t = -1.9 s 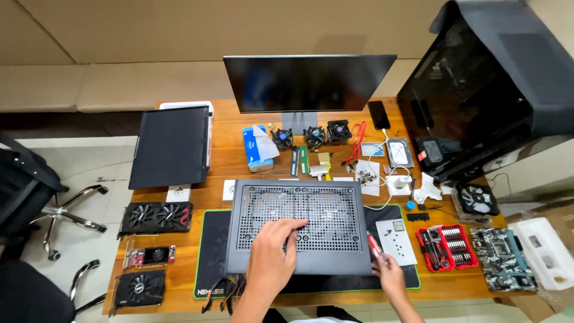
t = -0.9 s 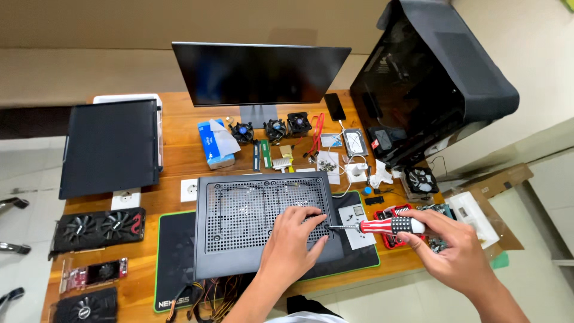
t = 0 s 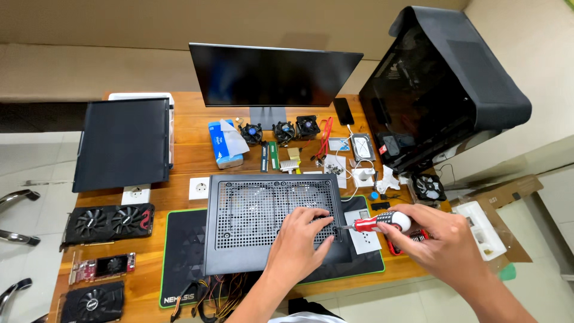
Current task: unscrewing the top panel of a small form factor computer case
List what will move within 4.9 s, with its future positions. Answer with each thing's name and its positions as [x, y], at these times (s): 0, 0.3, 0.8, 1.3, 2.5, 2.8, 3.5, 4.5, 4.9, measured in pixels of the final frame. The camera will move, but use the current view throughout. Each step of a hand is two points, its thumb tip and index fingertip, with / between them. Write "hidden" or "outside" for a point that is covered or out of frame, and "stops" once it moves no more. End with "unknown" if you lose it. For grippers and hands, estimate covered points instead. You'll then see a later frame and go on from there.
red and white flag-patterned screwdriver: [375, 223] [367, 231] [356, 226] [353, 224] [348, 202] [352, 192] [342, 191] [347, 204] [352, 196]
left hand: [331, 237]/[332, 220] [332, 236]/[333, 219] [330, 237]/[333, 220] [331, 234]/[334, 222] [349, 212]/[347, 216] [352, 206]/[354, 207] [350, 206]/[344, 206] [351, 219]/[348, 220] [345, 211]/[342, 215]
right hand: [383, 228]/[394, 216] [380, 246]/[370, 225] [391, 235]/[363, 237] [358, 230]/[360, 227] [350, 217]/[349, 209] [345, 194]/[351, 179] [343, 199]/[348, 174] [337, 211]/[340, 191] [335, 206]/[354, 179]

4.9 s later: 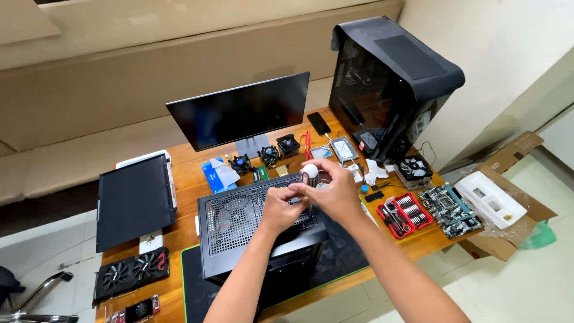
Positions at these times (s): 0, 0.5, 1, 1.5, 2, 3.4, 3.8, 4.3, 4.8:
red and white flag-patterned screwdriver: [309, 180] [304, 184] [311, 189] [311, 192] [311, 197] [314, 201] [310, 206] [313, 201] [311, 199]
left hand: [313, 196]/[311, 200] [310, 196]/[311, 197] [320, 204]/[320, 200] [287, 187]/[292, 182] [290, 192]/[295, 186] [290, 229]/[294, 216] stops
right hand: [293, 189]/[304, 165] [301, 189]/[293, 171] [304, 189]/[315, 189] [309, 200]/[309, 195] [311, 197]/[315, 191] [303, 198]/[324, 188] [319, 203]/[314, 210] [314, 198]/[319, 193] [297, 191]/[316, 191]

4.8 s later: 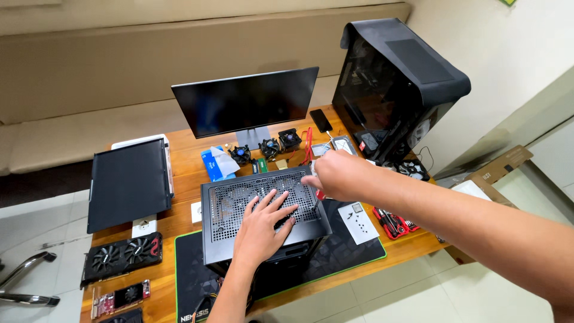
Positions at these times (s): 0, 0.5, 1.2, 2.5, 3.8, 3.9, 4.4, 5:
red and white flag-patterned screwdriver: [319, 190] [321, 190] [323, 190] [322, 191] [322, 192] [322, 193] [288, 198] [279, 204]
left hand: [293, 219]/[299, 208] [293, 219]/[299, 208] [293, 219]/[299, 208] [293, 219]/[299, 208] [286, 216]/[293, 206] [284, 216]/[292, 206] [254, 226]/[257, 208] [259, 231]/[256, 211]
right hand: [306, 181]/[323, 183] [311, 181]/[321, 179] [329, 192]/[316, 180] [325, 195]/[310, 180] [324, 195]/[322, 187] [324, 196]/[323, 189] [293, 202]/[293, 195] [280, 204]/[283, 198]

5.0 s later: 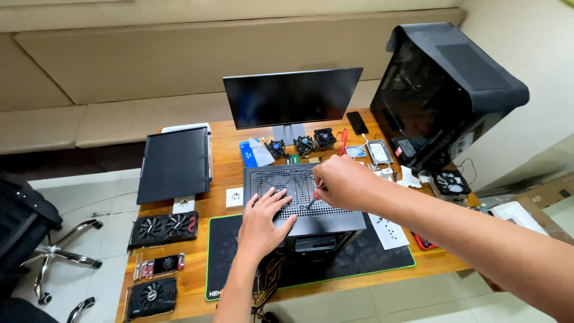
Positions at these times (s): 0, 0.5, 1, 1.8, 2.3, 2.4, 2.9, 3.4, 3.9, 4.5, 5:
right hand: [319, 193]/[322, 188] [316, 193]/[316, 189] [319, 198]/[326, 188] [315, 195]/[330, 198] [321, 191]/[325, 195] [320, 187]/[328, 193] [312, 194]/[327, 183] [314, 200]/[330, 194] [316, 191]/[324, 195] [302, 189]/[322, 188] [310, 187]/[315, 197]

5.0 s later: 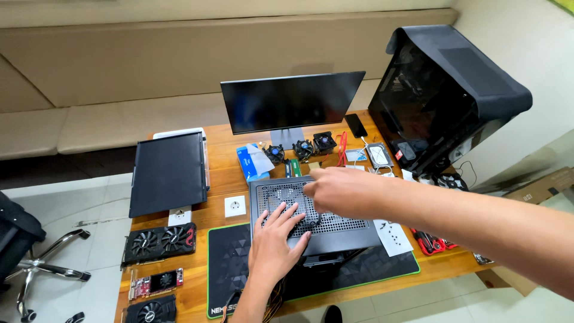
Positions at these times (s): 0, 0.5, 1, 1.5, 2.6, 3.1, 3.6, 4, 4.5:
right hand: [324, 204]/[329, 215] [321, 192]/[335, 201] [334, 207]/[326, 211] [317, 197]/[339, 188] [325, 211]/[341, 204] [324, 215]/[305, 202] [355, 195]/[330, 205] [331, 202]/[324, 196] [319, 192]/[337, 193]

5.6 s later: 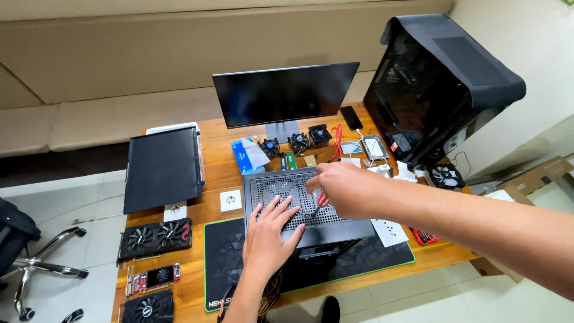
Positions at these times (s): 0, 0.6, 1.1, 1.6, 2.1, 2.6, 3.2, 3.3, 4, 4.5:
red and white flag-patterned screwdriver: [323, 198] [320, 203] [323, 196] [322, 191] [317, 199] [317, 202] [317, 204] [316, 205] stops
left hand: [303, 225]/[299, 206] [304, 225]/[300, 206] [304, 224]/[300, 206] [304, 225]/[300, 207] [304, 224]/[299, 207] [304, 224]/[299, 207] [303, 225]/[299, 207] [303, 225]/[299, 207] [303, 225]/[299, 208] [308, 217]/[311, 215]
right hand: [346, 197]/[309, 195] [307, 208]/[335, 197] [327, 197]/[319, 194] [327, 189]/[320, 187] [322, 197]/[315, 193] [317, 199]/[321, 196] [317, 200]/[324, 196] [316, 200]/[325, 198] [317, 203]/[325, 201] [311, 206]/[325, 197]

